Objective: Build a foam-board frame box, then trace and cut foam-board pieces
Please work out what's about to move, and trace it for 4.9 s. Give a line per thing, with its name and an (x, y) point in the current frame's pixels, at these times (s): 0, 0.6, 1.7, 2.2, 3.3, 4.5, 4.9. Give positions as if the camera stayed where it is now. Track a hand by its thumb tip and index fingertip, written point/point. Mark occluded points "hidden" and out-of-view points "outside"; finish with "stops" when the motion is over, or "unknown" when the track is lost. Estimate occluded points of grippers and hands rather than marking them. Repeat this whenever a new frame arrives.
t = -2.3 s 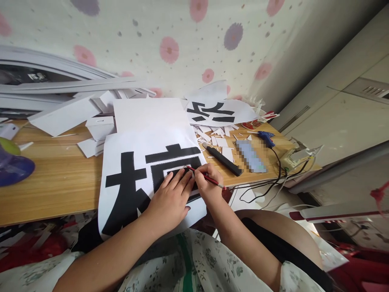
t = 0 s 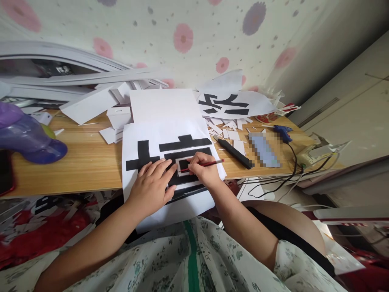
red pencil: (204, 165) (205, 162) (201, 162) (202, 163) (204, 162) (212, 166) (210, 175)
right hand: (191, 165)/(196, 169) (196, 160)/(200, 166) (192, 161)/(196, 165) (192, 161)/(197, 164) (192, 158)/(195, 164) (198, 162)/(203, 170) (195, 171)/(199, 179)

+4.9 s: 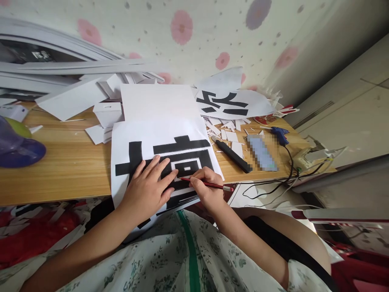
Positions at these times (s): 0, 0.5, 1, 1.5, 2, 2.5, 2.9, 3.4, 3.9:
red pencil: (208, 183) (216, 182) (229, 178) (199, 177) (208, 175) (220, 172) (222, 172) (226, 175) (228, 173)
left hand: (170, 184)/(176, 172) (170, 184)/(178, 174) (171, 185)/(177, 174) (171, 185)/(179, 174) (171, 185)/(179, 173) (171, 186)/(178, 173) (187, 185)/(194, 171) (193, 186)/(198, 170) (194, 186)/(200, 171)
right hand: (192, 178)/(195, 186) (203, 176)/(205, 184) (215, 173)/(216, 180) (186, 170)/(185, 175) (197, 167)/(196, 174) (209, 165)/(209, 172) (210, 165)/(210, 172) (214, 168)/(214, 176) (215, 171)/(219, 178)

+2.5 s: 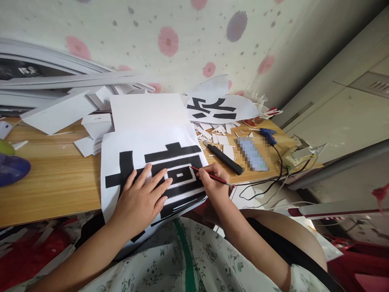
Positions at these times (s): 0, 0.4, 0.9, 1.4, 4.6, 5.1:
red pencil: (212, 176) (215, 176) (219, 179) (222, 178) (229, 176) (240, 179)
left hand: (163, 194)/(171, 180) (180, 192)/(187, 177) (187, 192)/(191, 175) (187, 192)/(192, 176) unknown
right hand: (201, 170)/(201, 177) (202, 169)/(202, 176) (205, 173)/(207, 180) (207, 176)/(211, 183) (219, 176)/(210, 174) unknown

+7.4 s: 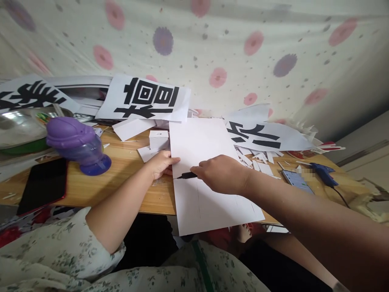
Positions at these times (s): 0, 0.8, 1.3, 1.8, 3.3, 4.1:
black utility knife: (190, 175) (217, 172) (253, 172) (276, 174) (304, 203) (304, 203)
white foam board with traced lines: (210, 174) (213, 173) (217, 175) (218, 175) hidden outside
left hand: (185, 158)/(182, 157) (184, 161)/(180, 159) (185, 162)/(180, 159) (185, 159)/(182, 155) (136, 213)/(134, 197) unknown
right hand: (207, 175)/(199, 175) (235, 171)/(220, 169) (266, 171)/(253, 168) (286, 179)/(274, 173) outside/(371, 291) (375, 289)/(297, 239)

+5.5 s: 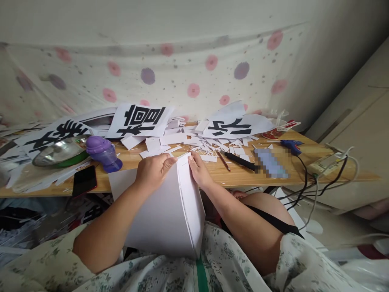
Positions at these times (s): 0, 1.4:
white foam board with traced lines: (167, 207) (176, 215)
left hand: (175, 155)/(163, 169) (181, 164)/(168, 179)
right hand: (189, 155)/(185, 155) (183, 170)/(188, 176)

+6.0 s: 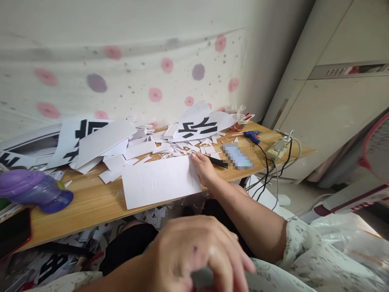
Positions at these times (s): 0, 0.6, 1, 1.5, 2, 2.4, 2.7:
black utility knife: (218, 162) (218, 162) (201, 157) (213, 161) (217, 159) (212, 164) (204, 168)
white foam board with traced lines: (161, 180) (160, 202) (154, 197) (156, 202) (156, 206) (161, 205) (162, 205)
left hand: (241, 291)/outside (177, 170)/(170, 174) (173, 163)/(166, 170) (172, 175)/(170, 174) (174, 183)/(175, 178) (173, 188)/(177, 180) (175, 188)/(176, 181)
right hand: (190, 154)/(192, 160) (182, 158)/(184, 166) (200, 160)/(199, 155) (201, 149)/(201, 143) (194, 152)/(196, 146) (184, 164)/(188, 164) (183, 168)/(183, 161)

